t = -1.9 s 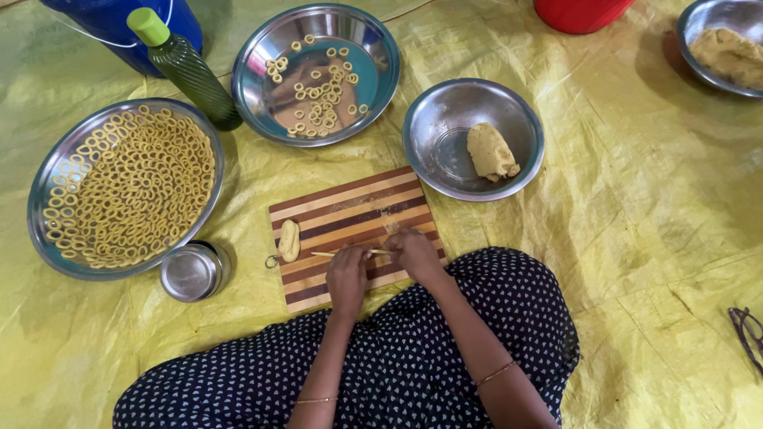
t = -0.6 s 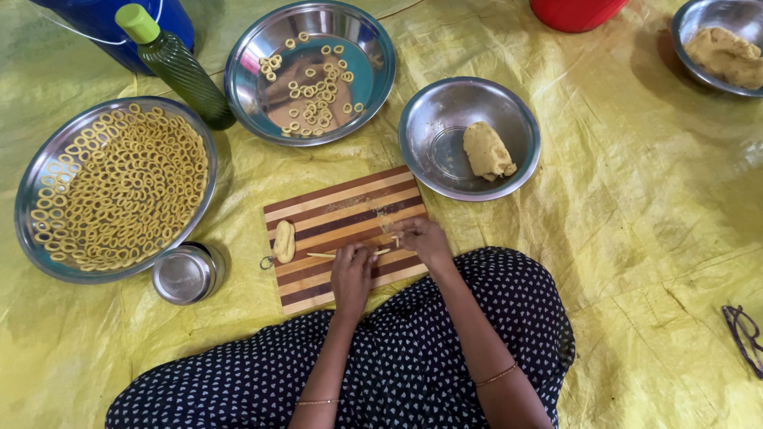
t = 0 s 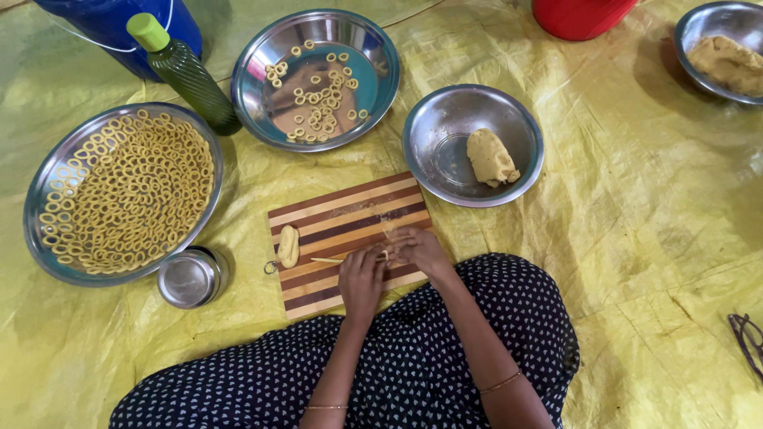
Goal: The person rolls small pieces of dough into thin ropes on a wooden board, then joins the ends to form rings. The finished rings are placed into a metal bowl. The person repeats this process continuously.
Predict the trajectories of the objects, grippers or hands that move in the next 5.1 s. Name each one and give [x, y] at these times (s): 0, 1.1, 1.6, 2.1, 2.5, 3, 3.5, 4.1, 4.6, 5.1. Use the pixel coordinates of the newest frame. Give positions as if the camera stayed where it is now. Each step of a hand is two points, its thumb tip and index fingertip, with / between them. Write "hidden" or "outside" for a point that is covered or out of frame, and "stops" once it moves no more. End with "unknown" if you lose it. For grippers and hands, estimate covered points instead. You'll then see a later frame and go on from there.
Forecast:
thin dough rope: [353, 260] [355, 260] [353, 260] [371, 255] [369, 258] [366, 256] [364, 258] [359, 228] [365, 268] [365, 230]
left hand: [383, 262]/[379, 248] [317, 264]/[318, 257] [316, 268]/[321, 252] [344, 263]/[345, 253] [337, 265]/[336, 256] [329, 268]/[330, 254] [335, 261]/[323, 243] [393, 181]/[361, 159] [414, 268]/[387, 235] [403, 186]/[371, 168]
right hand: [399, 252]/[391, 235] [406, 251]/[403, 241] [395, 256]/[391, 254] [413, 251]/[410, 247] [412, 251]/[409, 249] [411, 248]/[406, 246] [416, 245]/[413, 234] [436, 228]/[433, 217] stops

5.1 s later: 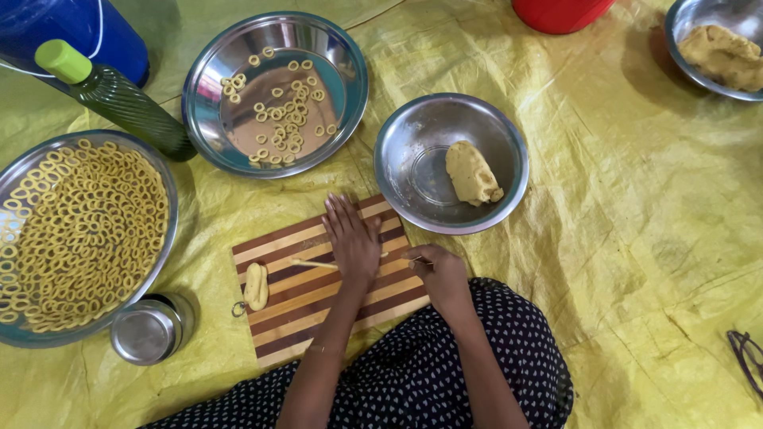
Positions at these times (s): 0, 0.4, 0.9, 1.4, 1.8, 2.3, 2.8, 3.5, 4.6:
thin dough rope: [339, 265] [345, 303] [341, 264] [345, 305] [342, 267] [352, 300] [349, 274] [347, 302] [344, 304]
left hand: [377, 214]/[342, 194] [387, 303]/[360, 268] [354, 215]/[318, 196] [395, 296]/[367, 260] [372, 214]/[338, 192] [414, 295]/[390, 258] [402, 239]/[374, 211] [336, 304]/[341, 290] [356, 295]/[359, 278]
right hand: [412, 266]/[406, 253] [411, 269]/[406, 257] [412, 265]/[406, 252] [410, 267]/[402, 256] [410, 264]/[403, 252] [409, 267]/[403, 255] [414, 261]/[404, 250] [362, 305]/[355, 294] [379, 278]/[371, 269]

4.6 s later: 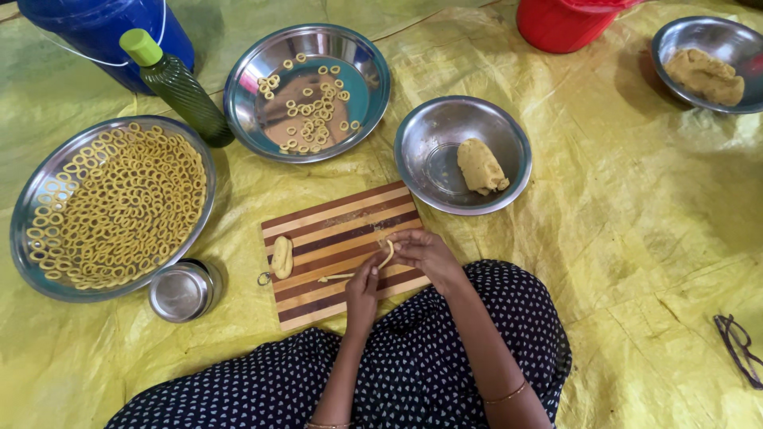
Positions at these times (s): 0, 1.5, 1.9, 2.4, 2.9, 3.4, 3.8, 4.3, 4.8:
thin dough rope: [364, 273] [353, 274] [352, 273] [352, 274] [353, 274] [351, 276] [350, 276] [342, 276] [342, 276]
short dough strip: hidden hidden hidden hidden hidden hidden hidden [393, 248] [394, 273]
right hand: [398, 247]/[390, 240] [391, 262]/[388, 260] [392, 263]/[389, 258] [392, 261]/[389, 257] [393, 262]/[388, 257] [394, 259]/[390, 255] [391, 261]/[387, 256] [400, 250]/[395, 244] [398, 265]/[389, 263]

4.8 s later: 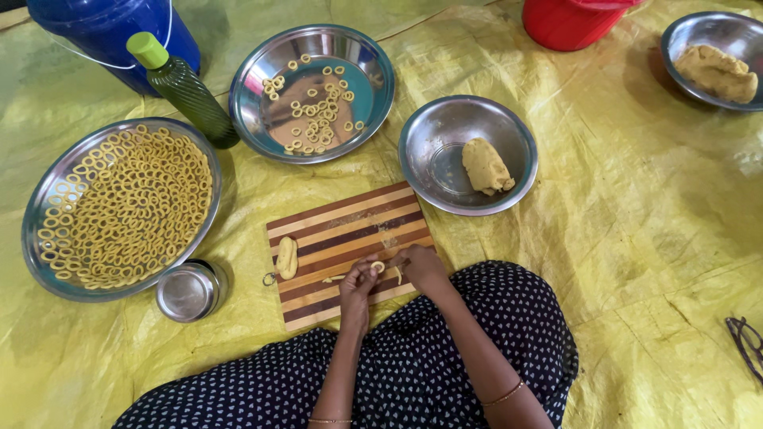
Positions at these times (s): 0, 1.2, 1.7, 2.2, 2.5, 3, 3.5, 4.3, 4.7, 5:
thin dough rope: [342, 278] [342, 278] [342, 278] [342, 278] [342, 278] [342, 278] [350, 275] [354, 269] [370, 273] [372, 275]
wide steel bowl with a few dough rings: [312, 94] [312, 94] [312, 94] [312, 94] [312, 94] [314, 104] [316, 113] stops
small dough ring: [377, 267] [381, 270] [347, 210] [316, 154] [298, 123] stops
left hand: [377, 270]/[379, 268] [384, 273]/[389, 271] [353, 208]/[349, 211] [296, 91]/[289, 73] [301, 129]/[297, 113] [322, 182]/[322, 170] [319, 282]/[330, 260] [338, 275]/[339, 265] [355, 281]/[359, 271] [355, 282]/[358, 272]
right hand: [402, 266]/[393, 264] [405, 266]/[396, 263] [413, 254]/[408, 251] [412, 251]/[409, 244] [411, 249]/[407, 244] [409, 249]/[405, 245] [388, 263]/[380, 258] [374, 269]/[367, 258] [397, 265]/[394, 259] [399, 266]/[401, 263]

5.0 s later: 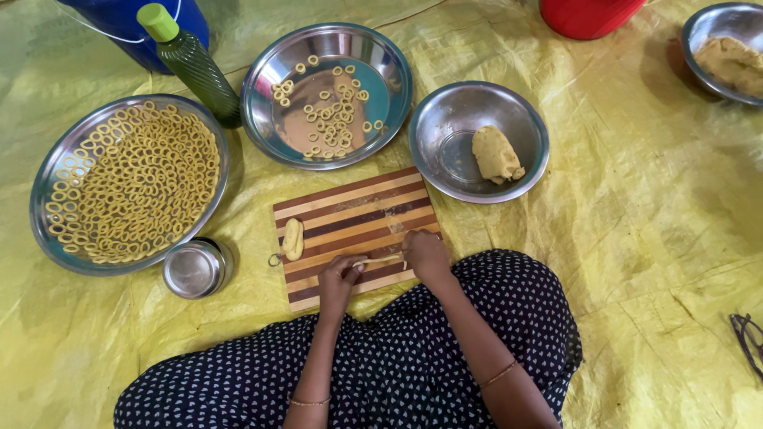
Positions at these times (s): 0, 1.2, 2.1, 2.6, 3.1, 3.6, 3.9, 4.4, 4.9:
thin dough rope: [378, 260] [380, 251] [381, 255] hidden hidden hidden hidden hidden [395, 273]
left hand: [361, 266]/[365, 256] [380, 263]/[381, 253] [366, 258]/[372, 245] [394, 220]/[359, 197] [408, 275]/[385, 241] [406, 184]/[375, 161] [419, 283]/[393, 249] [412, 180]/[383, 157] [409, 272]/[387, 238]
right hand: [405, 252]/[407, 249] [387, 250]/[381, 241] [403, 243]/[397, 230] [417, 227]/[413, 217] stops

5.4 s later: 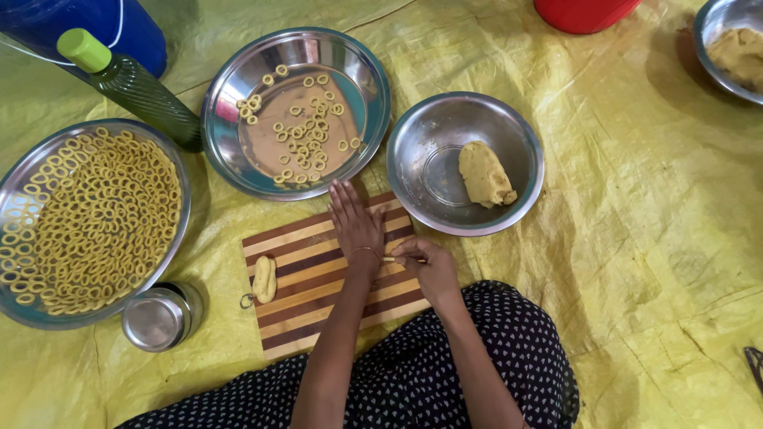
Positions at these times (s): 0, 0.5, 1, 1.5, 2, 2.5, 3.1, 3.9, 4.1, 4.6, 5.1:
thin dough rope: [384, 259] [388, 306] [385, 255] [373, 308] hidden hidden hidden [372, 239] [369, 253] [361, 293] [357, 259]
left hand: [382, 202]/[342, 180] [405, 324]/[377, 280] [385, 209]/[351, 184] [409, 317]/[381, 278] [385, 217]/[353, 187] [398, 296]/[370, 262] [386, 244]/[361, 212] [370, 202]/[338, 174] [385, 230]/[356, 198] [414, 296]/[389, 257] [405, 225]/[374, 194]

